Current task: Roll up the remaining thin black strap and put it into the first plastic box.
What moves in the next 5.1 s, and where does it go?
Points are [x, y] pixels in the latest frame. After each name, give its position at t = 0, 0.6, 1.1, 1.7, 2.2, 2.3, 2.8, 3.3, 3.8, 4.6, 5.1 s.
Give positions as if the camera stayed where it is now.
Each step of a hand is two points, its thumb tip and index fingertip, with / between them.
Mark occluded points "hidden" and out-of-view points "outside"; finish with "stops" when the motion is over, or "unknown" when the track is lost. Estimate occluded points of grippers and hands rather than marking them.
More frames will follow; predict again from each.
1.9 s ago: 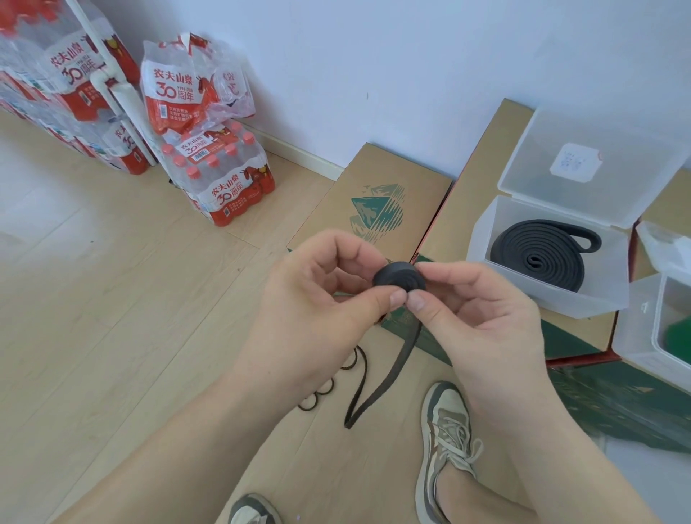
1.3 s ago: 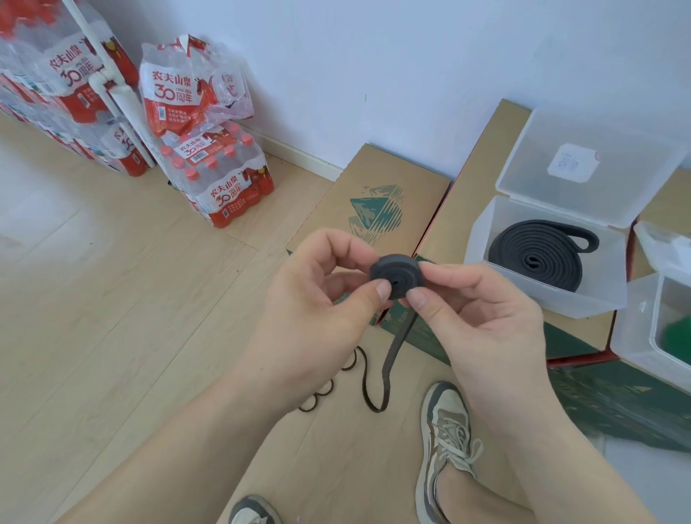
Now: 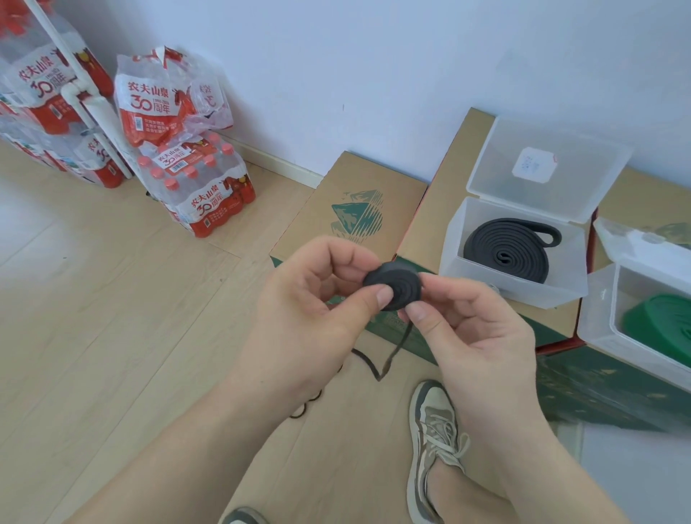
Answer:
thin black strap: [393, 285] [396, 290] [393, 305] [394, 304] [390, 300] [393, 294] [397, 302] [409, 303] [423, 287] [420, 300] [412, 300]
left hand: [387, 294]/[376, 271] [379, 296]/[391, 273] [381, 309]/[401, 285] [383, 303]/[395, 285] [379, 299]/[393, 276] [378, 295]/[394, 273] [386, 307]/[407, 277] [405, 303]/[422, 277] [413, 286]/[404, 260] [409, 298]/[436, 270] [401, 301]/[424, 266]
right hand: [412, 310]/[421, 285] [410, 302]/[414, 276] [417, 305]/[401, 292] [418, 303]/[402, 288] [420, 303]/[402, 286] [415, 301]/[417, 279] [422, 302]/[406, 285] [445, 297]/[422, 282] [436, 289]/[437, 257] [437, 291]/[428, 268] [440, 288]/[421, 280]

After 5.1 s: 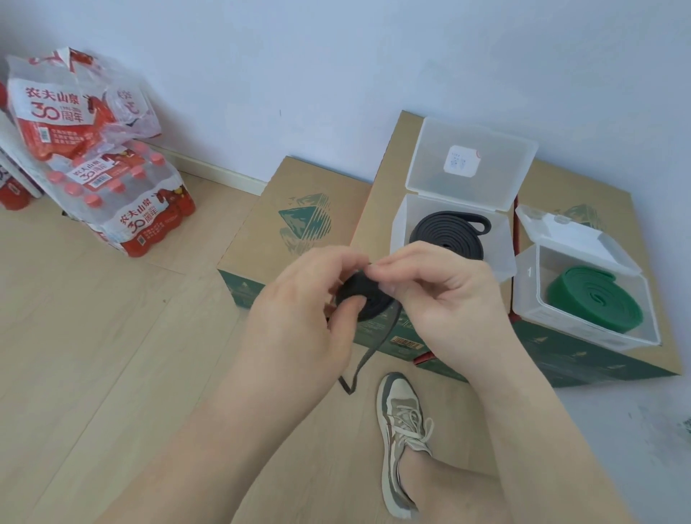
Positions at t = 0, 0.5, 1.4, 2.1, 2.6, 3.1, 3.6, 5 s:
thin black strap: [365, 296] [326, 276] [316, 285] [318, 268] [321, 286] [322, 286] [320, 287] [316, 263]
left hand: [355, 299]/[372, 262] [315, 287]/[316, 255] [310, 288]/[313, 246] [300, 274]/[310, 232] [304, 282]/[321, 250] [304, 282]/[324, 243] [311, 285]/[329, 249] [289, 273]/[299, 234]
right hand: [390, 282]/[371, 276] [351, 271]/[341, 248] [331, 276]/[323, 255] [338, 272]/[337, 238] [340, 281]/[335, 261] [342, 284]/[327, 262] [347, 282]/[326, 269] [350, 272]/[347, 244]

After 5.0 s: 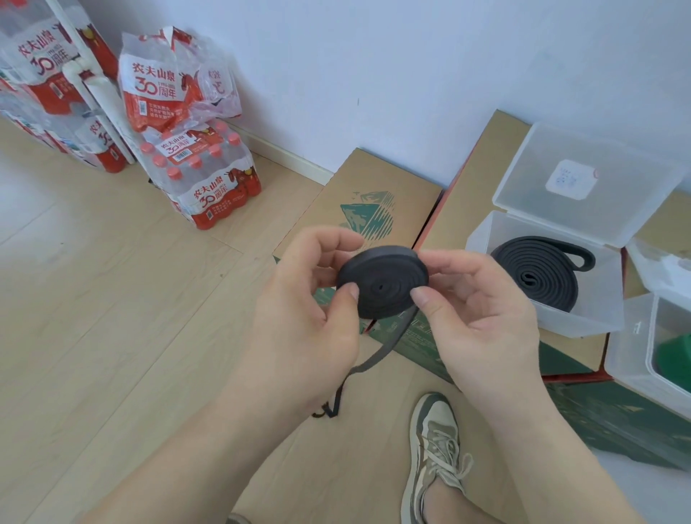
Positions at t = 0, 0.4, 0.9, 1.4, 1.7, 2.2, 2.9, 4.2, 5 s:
thin black strap: [382, 282] [383, 309] [382, 307] [383, 315] [385, 301] [388, 293] [384, 308] [378, 288] [387, 299]
left hand: [350, 288]/[370, 250] [365, 298]/[396, 273] [365, 300]/[391, 263] [371, 299]/[394, 275] [365, 293]/[373, 271] [368, 294]/[377, 265] [378, 300]/[386, 272] [348, 280]/[374, 247] [372, 292]/[386, 260]
right hand: [417, 296]/[421, 266] [410, 303]/[401, 288] [411, 300]/[401, 274] [409, 304]/[406, 285] [416, 298]/[404, 267] [422, 293]/[423, 269] [414, 298]/[397, 284] [411, 295]/[416, 259] [429, 290]/[411, 267]

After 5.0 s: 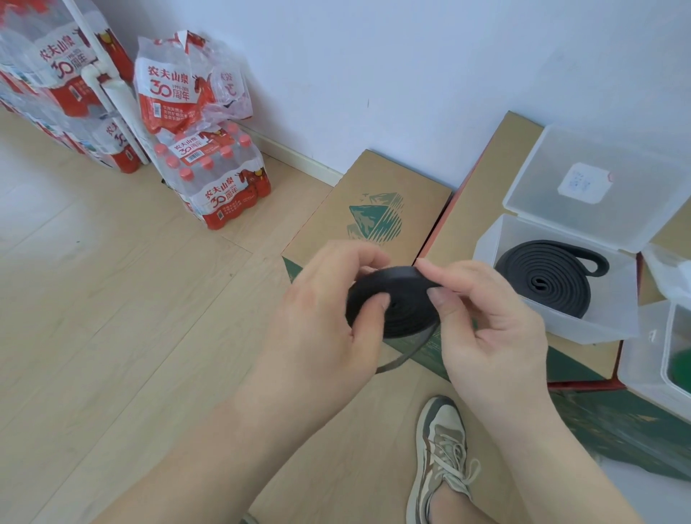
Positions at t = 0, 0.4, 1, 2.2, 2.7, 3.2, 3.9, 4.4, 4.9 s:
thin black strap: [394, 303] [382, 282] [382, 293] [399, 310] [392, 289] [386, 290] [392, 309] [399, 314] [397, 318]
left hand: [379, 295]/[394, 263] [354, 274]/[367, 244] [362, 280]/[371, 250] [382, 296]/[392, 274] [365, 277]/[365, 250] [355, 280]/[371, 251] [362, 291]/[379, 262] [372, 295]/[389, 268] [373, 301]/[388, 284]
right hand: [437, 294]/[418, 270] [425, 296]/[430, 262] [417, 303]/[424, 265] [435, 298]/[432, 277] [439, 292]/[444, 269] [434, 293]/[437, 269] [433, 299]/[419, 277] [427, 302]/[421, 276] [428, 309]/[422, 290]

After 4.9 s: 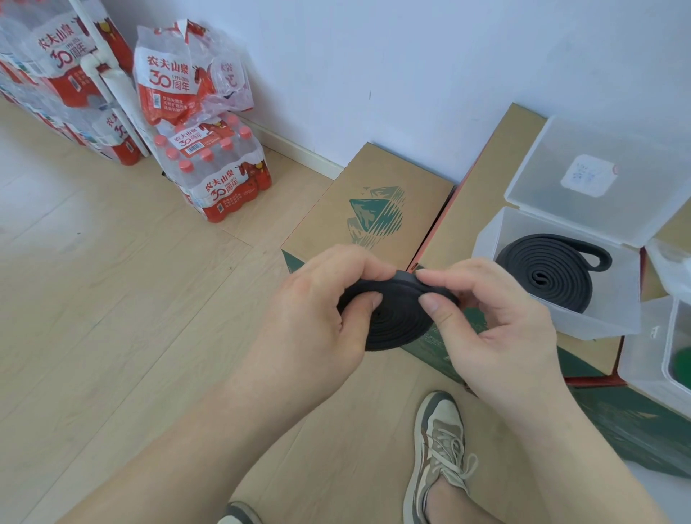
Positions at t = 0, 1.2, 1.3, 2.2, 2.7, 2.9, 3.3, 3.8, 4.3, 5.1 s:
thin black strap: [394, 310] [401, 325] [400, 327] [408, 336] [524, 282] [579, 257] [535, 256] [529, 274] [531, 278] [523, 288]
left hand: [369, 293]/[385, 276] [394, 303]/[392, 296] [384, 301]/[394, 294] [406, 309]/[433, 291] [568, 239]/[596, 216] [581, 222]/[608, 201] [529, 257]/[552, 206] [549, 313]/[579, 215] [540, 316]/[572, 221] [537, 328]/[568, 238]
right hand: [425, 302]/[420, 282] [415, 303]/[431, 291] [414, 306]/[427, 293] [461, 318]/[455, 301] [588, 264]/[631, 242] [667, 242]/outside [608, 241]/[632, 230] [589, 261]/[598, 252] [621, 249]/[624, 245] [587, 242]/[567, 257]

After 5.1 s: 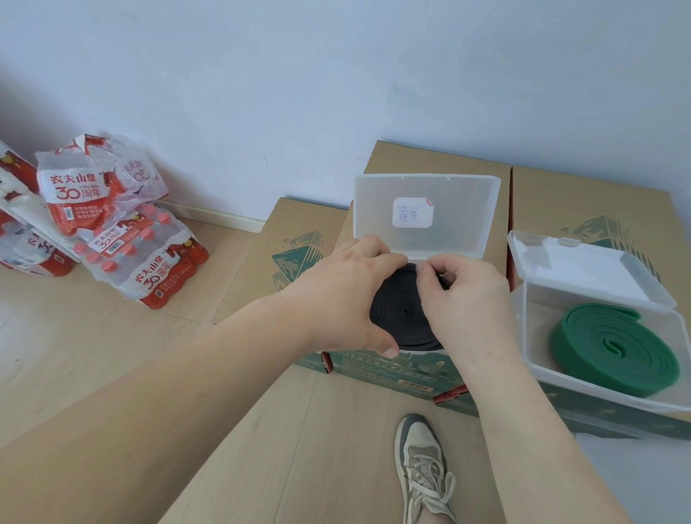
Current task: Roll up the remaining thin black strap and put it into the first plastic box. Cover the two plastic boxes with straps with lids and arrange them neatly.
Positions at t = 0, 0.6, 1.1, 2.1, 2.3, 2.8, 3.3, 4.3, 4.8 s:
thin black strap: [408, 308] [408, 303] [413, 302] [416, 303] [414, 302] [406, 312] [406, 312] [411, 294] [410, 291]
clear plastic box with labeled hinged lid: [423, 264] [423, 264] [423, 264] [423, 264] [423, 264] [423, 263] [419, 305] [419, 289] [417, 285]
left hand: [399, 352]/[410, 261] [399, 343]/[390, 291] [408, 330]/[398, 283] [405, 330]/[403, 281] [397, 309]/[398, 282] [399, 216]/[383, 135] [394, 354]/[384, 325] [396, 273]/[385, 253] [395, 264]/[390, 248]
right hand: [425, 260]/[417, 276] [431, 266]/[428, 274] [425, 322]/[431, 263] [425, 327]/[438, 308] [427, 317]/[432, 295] [439, 264]/[447, 253] [414, 367]/[422, 268] [432, 269]/[454, 258] [439, 263]/[456, 252]

